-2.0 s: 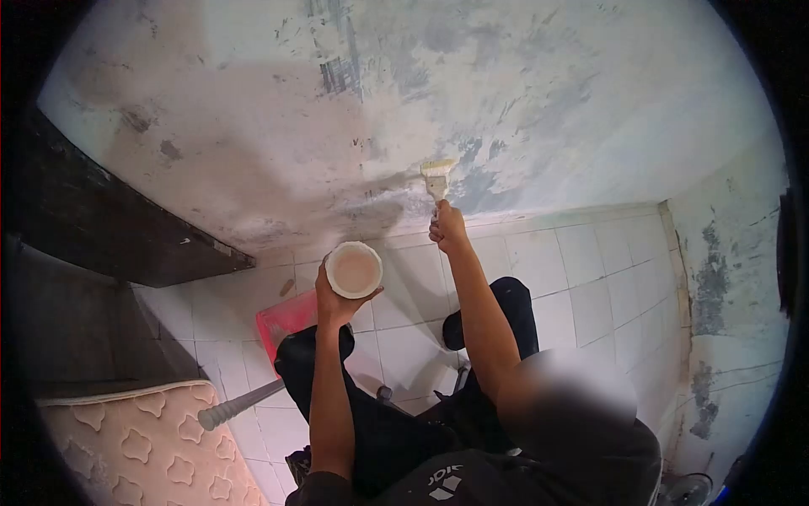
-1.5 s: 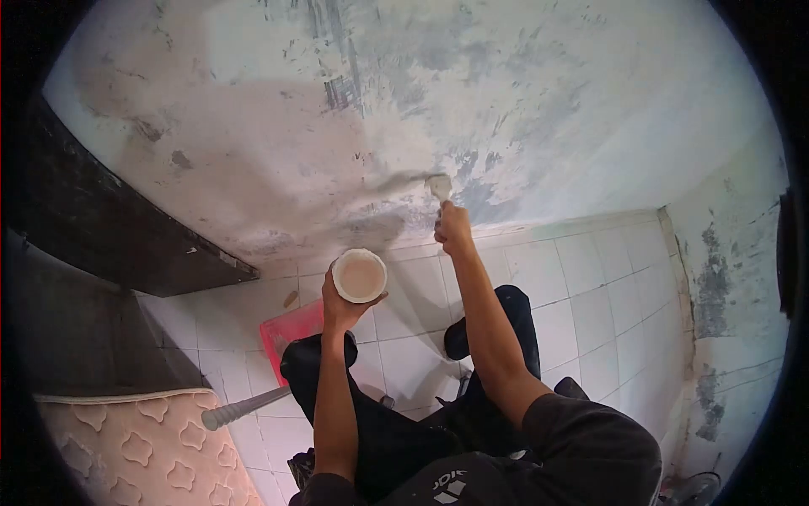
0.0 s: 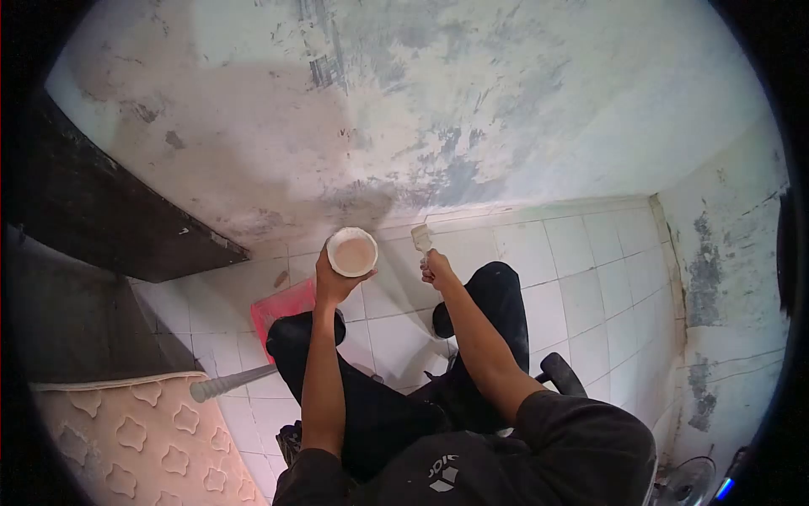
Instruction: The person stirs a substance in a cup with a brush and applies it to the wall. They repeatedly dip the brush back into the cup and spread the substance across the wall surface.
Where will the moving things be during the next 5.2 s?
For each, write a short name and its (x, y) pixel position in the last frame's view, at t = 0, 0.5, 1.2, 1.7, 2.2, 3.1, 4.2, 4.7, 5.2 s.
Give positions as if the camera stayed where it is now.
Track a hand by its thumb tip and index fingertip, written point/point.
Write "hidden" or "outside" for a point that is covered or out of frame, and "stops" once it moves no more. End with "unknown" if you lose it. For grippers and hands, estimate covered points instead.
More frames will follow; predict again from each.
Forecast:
white paintbrush: (423, 243) (410, 235) (409, 199) (407, 186) (405, 218) (404, 210) (411, 189) (405, 232) (413, 194)
right hand: (426, 247)/(422, 259) (408, 249)/(411, 252) (402, 211)/(403, 224) (407, 199)/(405, 217) (406, 224)/(405, 241) (400, 212)/(402, 213) (415, 201)/(415, 218) (407, 237)/(408, 249) (418, 203)/(419, 220)

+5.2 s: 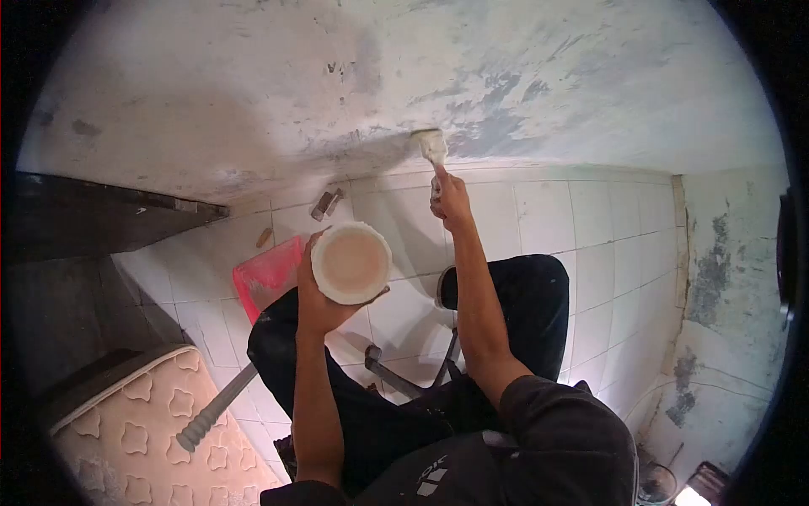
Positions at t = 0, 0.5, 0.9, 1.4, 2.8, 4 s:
white paint cup: (351, 263) (356, 259) (356, 261) (345, 255) (327, 256) (366, 366)
white paintbrush: (435, 153) (442, 152) (421, 179) (414, 162) (403, 181) (392, 383)
left hand: (384, 292)/(338, 236) (393, 291)/(351, 230) (386, 290)/(336, 231) (382, 286)/(337, 226) (362, 282)/(311, 229) (389, 385)/(360, 348)
right hand: (440, 167)/(440, 190) (449, 175)/(445, 198) (422, 188)/(425, 203) (416, 171)/(417, 191) (404, 189)/(405, 203) (410, 394)/(428, 375)

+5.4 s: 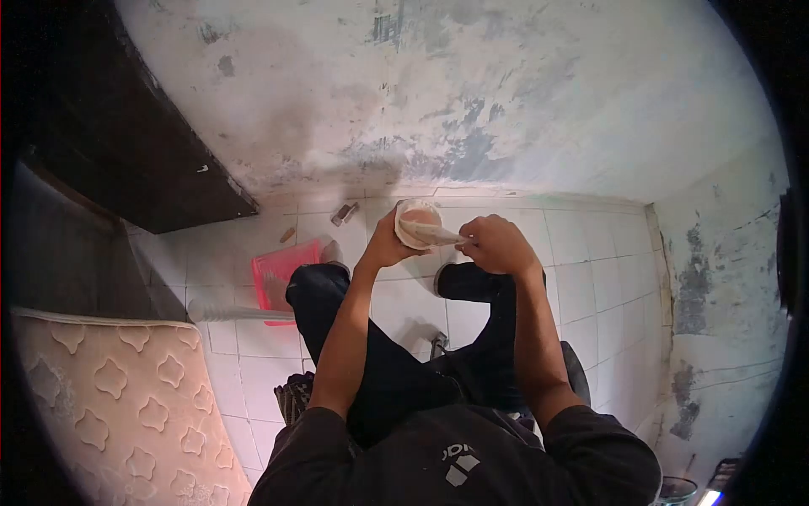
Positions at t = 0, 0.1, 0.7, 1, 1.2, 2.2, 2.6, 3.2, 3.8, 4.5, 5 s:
white paint cup: (417, 224) (419, 224) (416, 223) (413, 222) (419, 225) (410, 221) (391, 195) (352, 174) stops
white paintbrush: (442, 237) (443, 235) (432, 223) (435, 229) (441, 234) (439, 228) (447, 198) (411, 189) (409, 189) (427, 147) (402, 176)
left hand: (432, 254)/(423, 208) (434, 253)/(422, 208) (433, 252)/(419, 206) (430, 252)/(418, 208) (436, 252)/(422, 207) (430, 246)/(414, 203) (408, 219)/(389, 182) (373, 193)/(351, 165) (370, 189)/(348, 163) (371, 184)/(350, 157) (368, 187)/(345, 162)
right hand: (460, 244)/(470, 246) (461, 245)/(469, 245) (448, 235)/(453, 231) (452, 239)/(460, 240) (458, 239)/(466, 243) (457, 240)/(465, 256) (469, 214)/(466, 229) (413, 203)/(410, 206) (408, 197)/(405, 201) (428, 165)/(424, 175) (402, 187)/(402, 194)

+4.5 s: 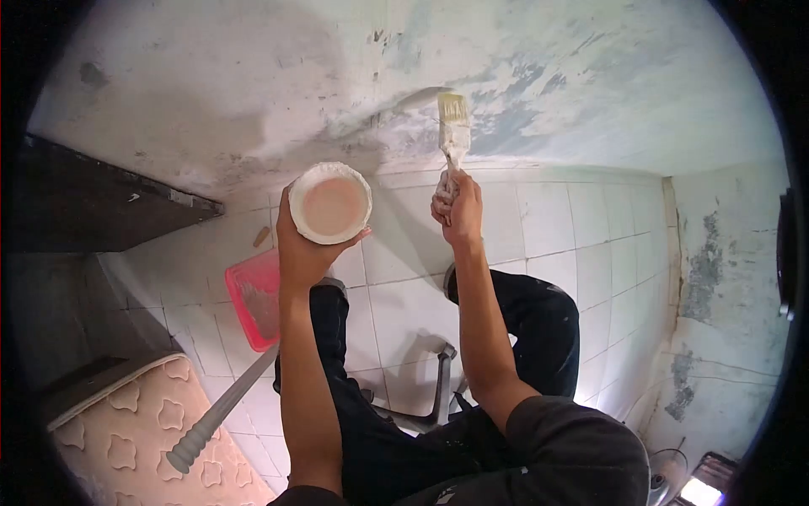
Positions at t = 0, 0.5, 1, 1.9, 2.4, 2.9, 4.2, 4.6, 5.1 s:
white paint cup: (330, 202) (325, 205) (329, 205) (321, 204) (326, 206) (326, 206) (318, 207) (318, 208) (308, 208)
white paintbrush: (454, 139) (405, 164) (408, 177) (421, 135) (401, 170) (407, 176) (395, 181) (395, 168) (417, 143)
left hand: (367, 229)/(323, 181) (361, 231)/(316, 186) (365, 234)/(323, 185) (357, 231)/(314, 186) (362, 234)/(319, 187) (363, 234)/(318, 187) (355, 234)/(309, 186) (357, 236)/(314, 188) (343, 232)/(298, 186)
right hand: (454, 170)/(449, 187) (406, 180)/(407, 191) (409, 190)/(409, 199) (400, 160)/(408, 176) (390, 190)/(395, 199) (398, 197)/(402, 200) (387, 204)/(394, 206) (382, 186)/(386, 191) (397, 177)/(406, 189)

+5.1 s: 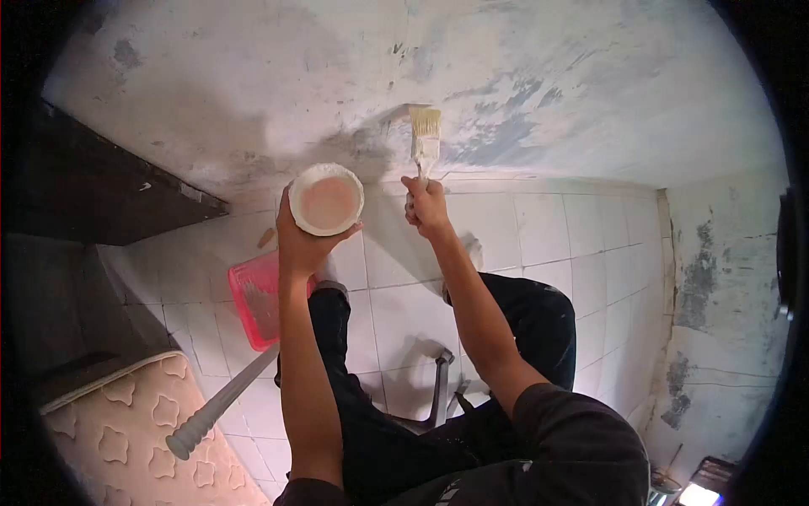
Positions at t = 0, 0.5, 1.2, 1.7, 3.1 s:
white paintbrush: (425, 148) (394, 174) (395, 193) (390, 162) (398, 185)
right hand: (405, 179)/(413, 191) (381, 196)/(387, 201) (387, 208)/(394, 211) (386, 169)/(393, 172) (393, 196)/(395, 201)

